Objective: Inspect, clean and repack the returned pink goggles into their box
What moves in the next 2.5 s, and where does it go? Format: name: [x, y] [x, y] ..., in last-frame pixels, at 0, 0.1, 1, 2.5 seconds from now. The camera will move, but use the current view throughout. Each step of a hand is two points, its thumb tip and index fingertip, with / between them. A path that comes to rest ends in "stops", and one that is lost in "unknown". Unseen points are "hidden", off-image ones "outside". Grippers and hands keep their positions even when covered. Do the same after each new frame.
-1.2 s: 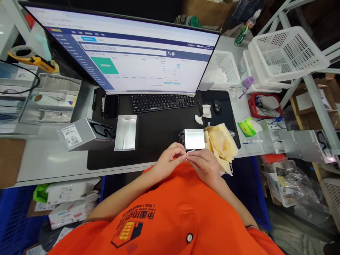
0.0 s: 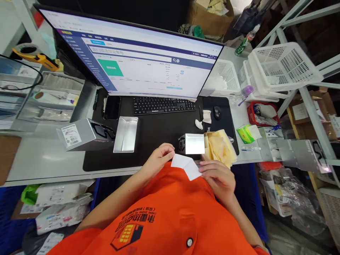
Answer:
white printed label sticker: [192, 169] [200, 166] [192, 144] [191, 143]
left hand: [175, 152]/[172, 159] [168, 150]/[165, 156] [178, 159]/[178, 164] [180, 157]/[181, 159]
right hand: [203, 172]/[201, 176] [211, 168]/[215, 170] [195, 138]/[204, 131] [194, 137]/[203, 134]

